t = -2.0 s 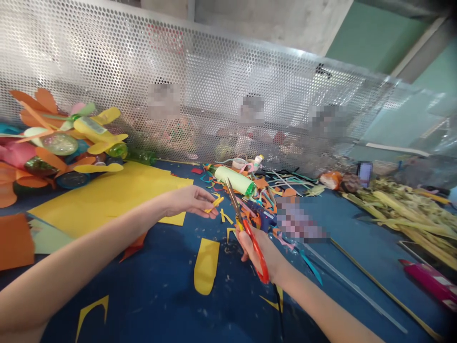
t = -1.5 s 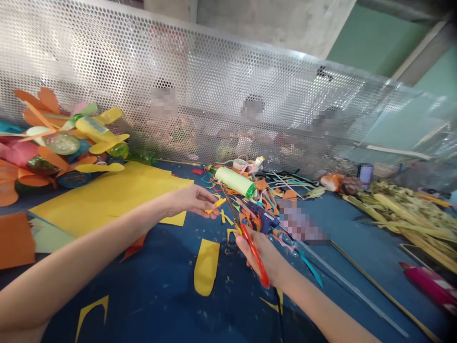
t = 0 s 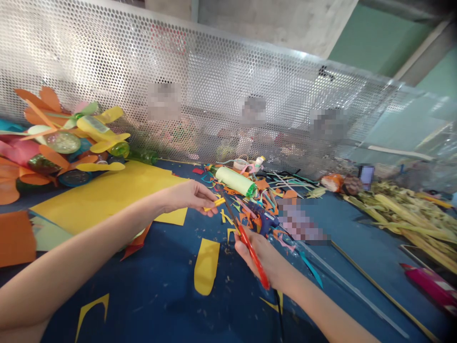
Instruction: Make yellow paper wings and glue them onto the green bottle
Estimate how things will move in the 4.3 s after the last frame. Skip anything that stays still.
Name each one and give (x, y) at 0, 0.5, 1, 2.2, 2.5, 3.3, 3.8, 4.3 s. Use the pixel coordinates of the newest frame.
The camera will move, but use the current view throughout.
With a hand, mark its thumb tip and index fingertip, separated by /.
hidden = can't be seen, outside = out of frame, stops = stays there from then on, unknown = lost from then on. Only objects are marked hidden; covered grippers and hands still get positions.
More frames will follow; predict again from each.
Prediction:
red and yellow scissors: (243, 232) (243, 232) (240, 228) (233, 214) stops
thin yellow paper strip: (216, 204) (216, 203) (215, 202) (219, 231) (215, 233) (210, 241) stops
left hand: (217, 207)/(220, 209) (216, 208)/(219, 208) (216, 206)/(219, 206) (217, 234)/(218, 229) (209, 215)/(210, 214) (208, 221)/(210, 219) (207, 239)/(210, 244) (207, 238)/(209, 243)
right hand: (233, 241)/(239, 248) (233, 238)/(246, 248) (231, 234)/(245, 245) (225, 237)/(225, 235) (226, 237)/(224, 237) (222, 243)/(220, 244) (257, 217)/(266, 225) (260, 220)/(275, 238)

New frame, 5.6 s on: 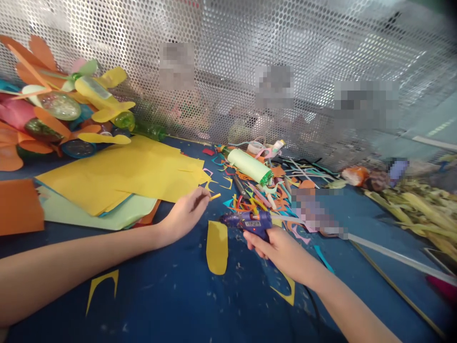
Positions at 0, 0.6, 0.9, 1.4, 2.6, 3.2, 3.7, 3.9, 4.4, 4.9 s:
thin yellow paper strip: (214, 197) (232, 264) (232, 265) (233, 264) (233, 264) (233, 264) (233, 263) (233, 264) (225, 222) (219, 199)
yellow paper wing: (217, 247) (217, 247) (217, 247) (217, 247) (217, 247) (217, 247) (217, 247) (217, 247) (215, 226) (201, 228)
blue hot glue gun: (252, 224) (247, 223) (247, 221) (246, 222) (256, 222) (245, 221) (258, 224) (262, 223) (279, 205) (276, 210)
left hand: (207, 199)/(210, 203) (225, 265)/(222, 264) (226, 265)/(223, 261) (227, 264)/(223, 261) (225, 264)/(223, 261) (226, 265)/(223, 262) (225, 264)/(223, 262) (225, 265)/(223, 261) (218, 220)/(219, 224) (211, 201)/(212, 198)
right hand: (245, 233)/(253, 251) (241, 233)/(249, 251) (242, 232)/(252, 251) (240, 232)/(252, 252) (252, 233)/(261, 247) (240, 232)/(247, 249) (255, 235)/(261, 245) (259, 234)/(267, 246) (274, 200)/(262, 204) (270, 202)/(272, 224)

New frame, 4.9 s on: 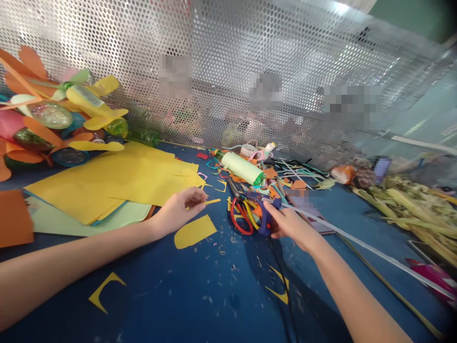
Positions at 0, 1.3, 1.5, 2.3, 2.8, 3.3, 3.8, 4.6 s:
thin yellow paper strip: (212, 202) (225, 223) (224, 222) (217, 237) (217, 236) (216, 236) (220, 237) (220, 236)
yellow paper wing: (195, 232) (205, 229) (208, 232) (221, 262) stops
left hand: (205, 205)/(206, 201) (221, 263)/(212, 247) (223, 272)/(217, 249) (234, 325)/(228, 269) (234, 326)/(228, 268) (233, 327)/(228, 269) (222, 261)/(225, 251) (217, 242)/(216, 248)
right hand: (262, 203)/(265, 224) (234, 227)/(231, 225) (234, 227)/(231, 225) (225, 236)/(222, 240) (225, 236)/(223, 241) (226, 236)/(222, 242) (226, 240)/(222, 243) (229, 237)/(225, 238)

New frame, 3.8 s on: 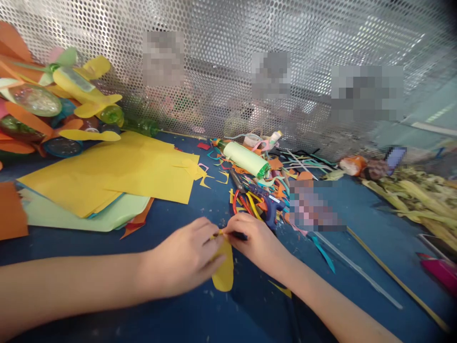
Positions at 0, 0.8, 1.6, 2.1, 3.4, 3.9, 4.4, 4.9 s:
thin yellow paper strip: (222, 232) (222, 231) (221, 228) (226, 225) (227, 228) (225, 229) (227, 230) (226, 219)
yellow paper wing: (223, 264) (221, 260) (220, 256) (222, 253) (220, 256) (221, 256) (221, 255) (222, 243)
left hand: (224, 257)/(227, 247) (218, 237)/(217, 243) (215, 231)/(220, 226) (218, 230)/(223, 223) (220, 230)/(223, 228) (219, 229)/(223, 231) (217, 230)/(221, 232) (216, 219)/(217, 218)
right hand: (228, 234)/(224, 238) (231, 231)/(227, 233) (234, 232)/(230, 232) (234, 229)/(231, 226) (233, 232)/(227, 228) (236, 232)/(229, 230) (237, 236)/(236, 237) (240, 227)/(236, 217)

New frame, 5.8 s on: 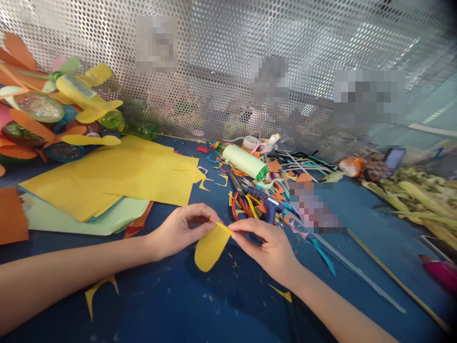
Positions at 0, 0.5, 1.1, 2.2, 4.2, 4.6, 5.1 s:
red and yellow scissors: (240, 198) (240, 198) (240, 198) (240, 198) (254, 207) (263, 178) (286, 195)
thin yellow paper strip: (224, 227) (220, 232) (221, 234) (217, 229) (291, 213) (287, 197) (219, 188)
yellow paper wing: (211, 248) (218, 258) (216, 262) (213, 260) (286, 244) (280, 227) (218, 214)
left hand: (213, 225)/(218, 224) (215, 236)/(223, 235) (216, 236)/(218, 239) (217, 230)/(220, 231) (298, 211)/(299, 210) (291, 199)/(293, 197) (221, 190)/(221, 190)
right hand: (236, 236)/(228, 230) (238, 240)/(229, 239) (233, 239)/(230, 232) (260, 214)/(261, 214) (256, 216)/(252, 221) (265, 208)/(262, 210) (261, 209)/(264, 210)

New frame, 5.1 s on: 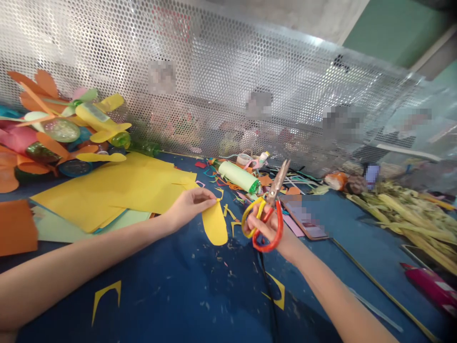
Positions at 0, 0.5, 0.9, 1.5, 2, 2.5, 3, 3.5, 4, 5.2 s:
red and yellow scissors: (268, 204) (244, 237) (243, 240) (243, 243) (244, 245) (241, 237) (233, 237) (229, 231) stops
thin yellow paper strip: (216, 200) (223, 205) (222, 204) (223, 209) (224, 210) (222, 207) (220, 203) (225, 230) (230, 230) hidden
yellow paper wing: (214, 223) (220, 235) (219, 235) (221, 239) (222, 240) (221, 237) (219, 227) (220, 248) (222, 247) (182, 179)
left hand: (217, 201)/(217, 202) (220, 206)/(221, 205) (220, 206)/(220, 206) (222, 210)/(223, 208) (222, 214)/(224, 214) (221, 209)/(223, 209) (219, 208)/(221, 204) (229, 235)/(238, 233) (226, 229)/(231, 229) (176, 181)/(177, 181)
right hand: (250, 217)/(254, 219) (247, 255)/(238, 255) (244, 264)/(239, 265) (242, 267)/(226, 248) (242, 265)/(221, 247) (229, 249)/(235, 255) (234, 236)/(234, 221) (235, 236)/(236, 232) (238, 235)/(236, 233) (232, 234)/(226, 234)

